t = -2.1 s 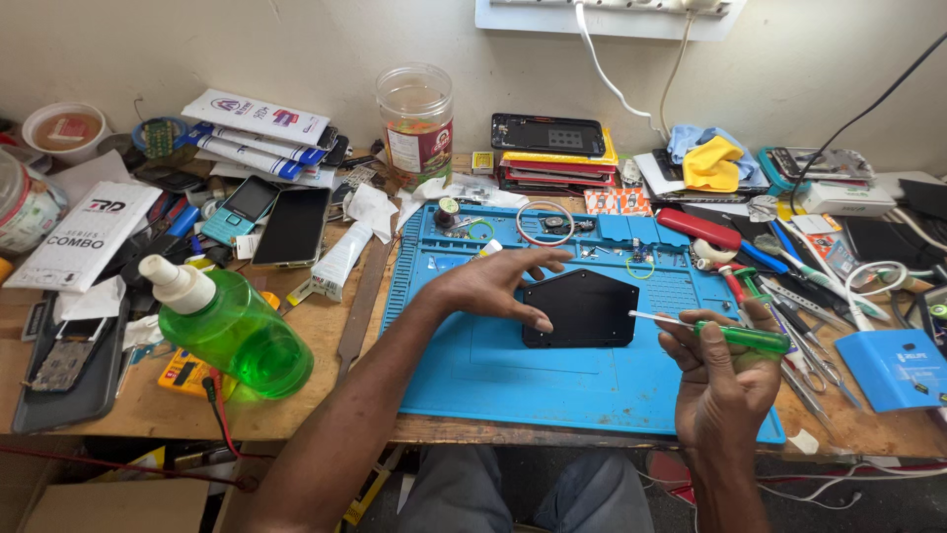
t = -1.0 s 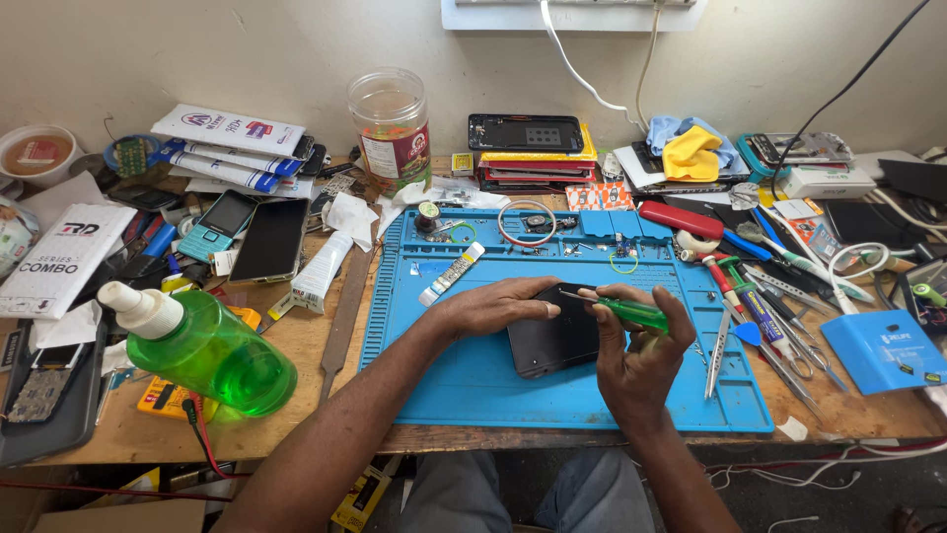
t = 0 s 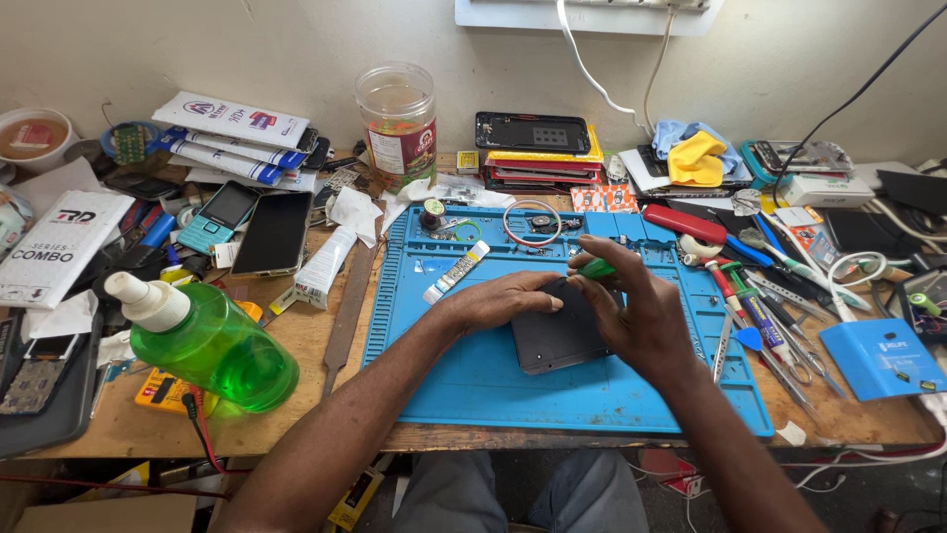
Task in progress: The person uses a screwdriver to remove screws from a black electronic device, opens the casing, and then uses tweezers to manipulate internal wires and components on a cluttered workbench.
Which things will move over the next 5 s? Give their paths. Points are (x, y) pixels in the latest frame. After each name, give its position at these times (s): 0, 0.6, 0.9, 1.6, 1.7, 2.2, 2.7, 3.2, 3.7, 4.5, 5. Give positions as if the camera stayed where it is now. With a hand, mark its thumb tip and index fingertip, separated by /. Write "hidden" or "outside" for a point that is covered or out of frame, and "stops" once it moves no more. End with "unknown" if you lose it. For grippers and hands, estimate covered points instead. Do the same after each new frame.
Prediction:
green-handled screwdriver: (590, 272) (585, 253) (590, 254) (588, 251) (590, 250) (586, 255) (591, 259) (587, 244) stops
right hand: (575, 286)/(590, 238) (574, 278)/(586, 211) (580, 274)/(579, 204) (576, 260)/(579, 196) (585, 269)/(584, 190) (590, 259)/(577, 257) (589, 288)/(569, 246) (560, 257)/(582, 188) (577, 263)/(591, 187) (579, 270)/(582, 198) (577, 262)/(578, 197)

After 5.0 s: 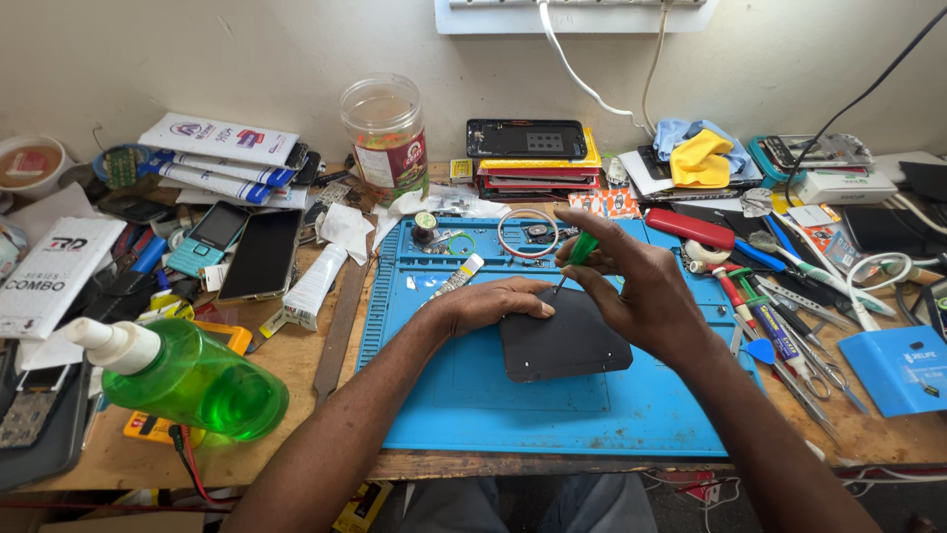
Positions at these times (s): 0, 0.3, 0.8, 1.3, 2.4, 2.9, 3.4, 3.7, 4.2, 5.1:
black pentagonal electronic device: (564, 335) (564, 335) (565, 335) (566, 334) (562, 334) (564, 333) (565, 322) (563, 322) (553, 309) (558, 321)
green-handled screwdriver: (577, 255) (572, 258) (571, 253) (578, 256) (561, 281) (570, 278) (615, 316) (634, 351) (570, 434) (738, 348)
left hand: (547, 313)/(552, 289) (548, 312)/(552, 289) (546, 312)/(554, 289) (548, 312)/(555, 289) (546, 308)/(561, 300) (552, 305)/(567, 290) (548, 301)/(556, 282) (547, 302)/(554, 278) (537, 286)/(541, 263) (545, 299)/(547, 276)
right hand: (568, 274)/(563, 208) (566, 276)/(556, 210) (566, 275)/(556, 201) (571, 275)/(559, 205) (565, 288)/(576, 281) (577, 285)/(587, 275) (585, 321)/(598, 316) (603, 358)/(601, 346) (580, 430)/(565, 417) (760, 330)/(726, 325)

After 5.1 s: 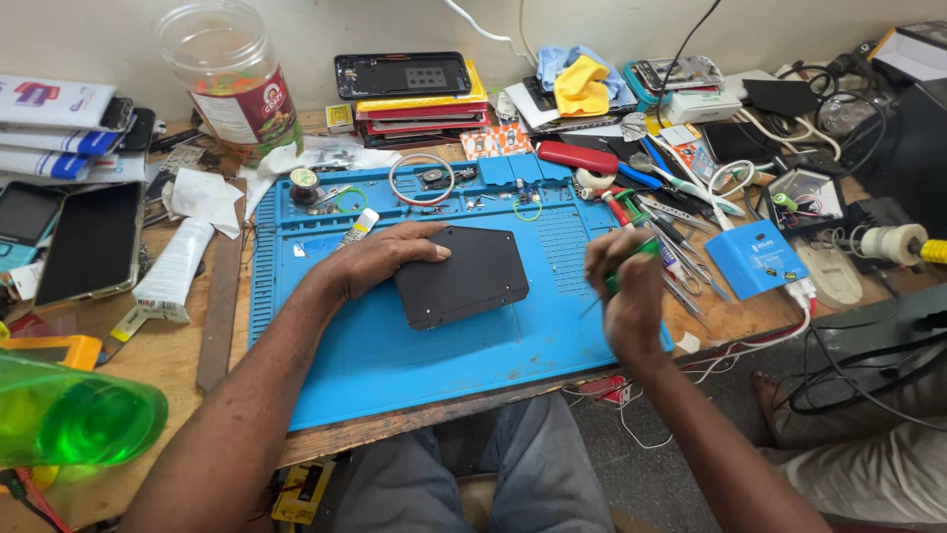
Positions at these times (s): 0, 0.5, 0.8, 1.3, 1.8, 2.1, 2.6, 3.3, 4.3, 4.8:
green-handled screwdriver: (621, 275) (586, 285) (572, 269) (541, 269) (528, 276) (526, 261) stops
right hand: (637, 256)/(610, 255) (569, 305)/(597, 244) (556, 290)/(602, 227) (524, 280)/(563, 238) (520, 290)/(527, 243) (516, 274)/(532, 226) (518, 280)/(519, 221) (531, 271)/(525, 209) stops

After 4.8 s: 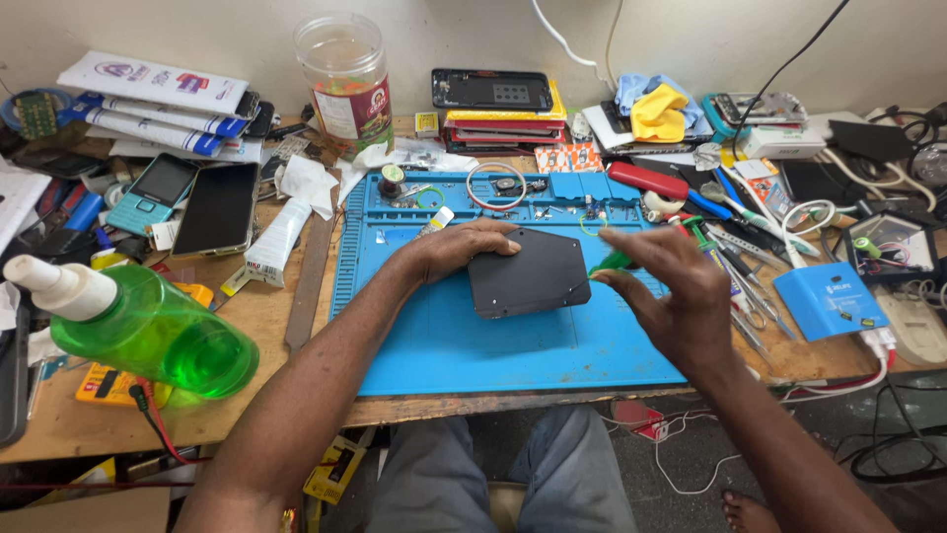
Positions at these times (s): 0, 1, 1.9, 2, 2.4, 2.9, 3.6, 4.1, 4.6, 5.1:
green-handled screwdriver: (604, 266) (600, 271) (599, 266) (598, 265) (599, 265) (617, 260) (588, 292) (649, 268) (659, 299) (704, 301)
right hand: (603, 279)/(609, 226) (597, 282)/(606, 239) (593, 279)/(608, 233) (597, 278)/(600, 231) (596, 273)/(610, 232) (601, 280)/(636, 210) (588, 296)/(588, 283) (630, 280)/(631, 267) (640, 297)/(633, 287) (679, 316)/(744, 256)

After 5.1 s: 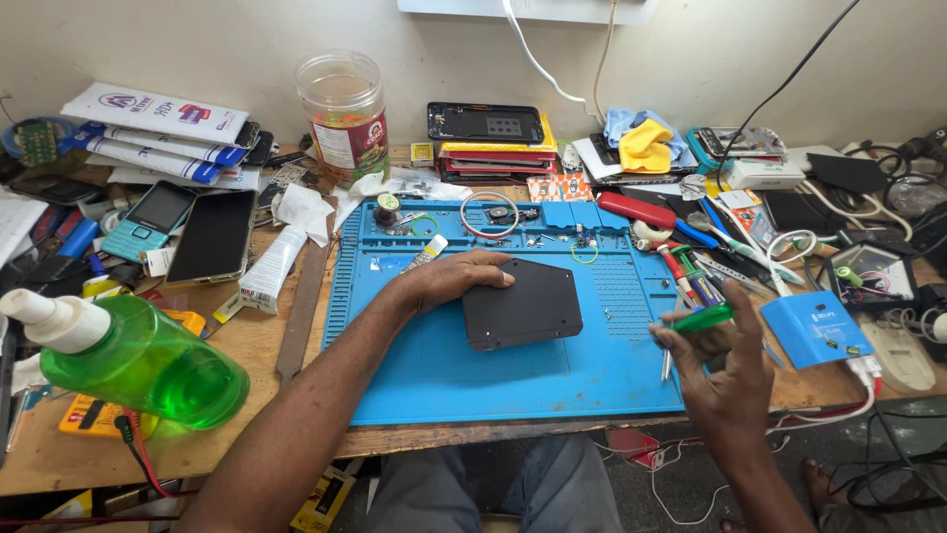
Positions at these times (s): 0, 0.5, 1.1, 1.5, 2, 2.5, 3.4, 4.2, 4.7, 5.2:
green-handled screwdriver: (691, 323) (613, 270) (605, 257) (591, 247) (596, 247) (592, 254) stops
right hand: (668, 337)/(727, 280) (594, 278)/(637, 242) (584, 264)/(625, 223) (569, 268)/(603, 215) (592, 258)/(619, 237) (586, 250)/(625, 246) (581, 266)/(627, 268) (587, 261)/(587, 253) (590, 251)/(580, 247) (603, 251)/(573, 247)

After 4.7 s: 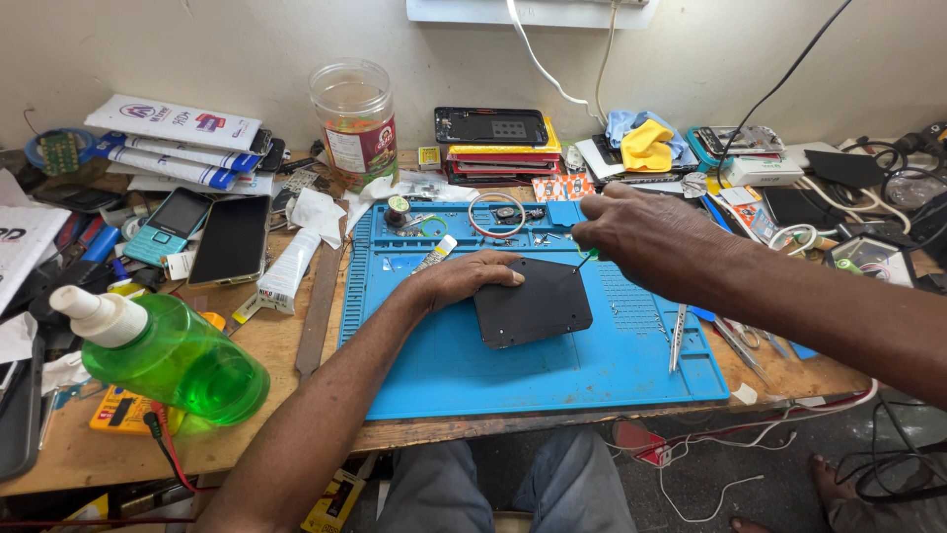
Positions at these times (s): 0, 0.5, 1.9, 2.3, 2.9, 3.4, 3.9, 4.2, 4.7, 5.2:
black pentagonal electronic device: (531, 302) (530, 301) (529, 304) (530, 302) (528, 301) (528, 304) (522, 288) (538, 247) (538, 326) (522, 300)
green-handled screwdriver: (596, 249) (596, 249) (605, 238) (630, 227) (587, 268) (586, 271) (646, 282) (598, 286) (589, 275) (642, 288)
left hand: (516, 282)/(515, 260) (516, 280)/(514, 259) (515, 281)/(513, 260) (515, 281)/(510, 259) (514, 280)/(514, 260) (514, 281)/(514, 262) (513, 259)/(509, 249) (519, 242)/(516, 233) (535, 304)/(532, 271) (525, 276)/(519, 274)
right hand: (597, 249)/(587, 245) (610, 248)/(580, 245) (591, 255)/(611, 190) (615, 246)/(665, 168) (569, 271)/(587, 270) (586, 276)/(589, 262) (619, 287)/(615, 277) (565, 283)/(563, 281) (563, 300)/(573, 309) (646, 278)/(627, 274)

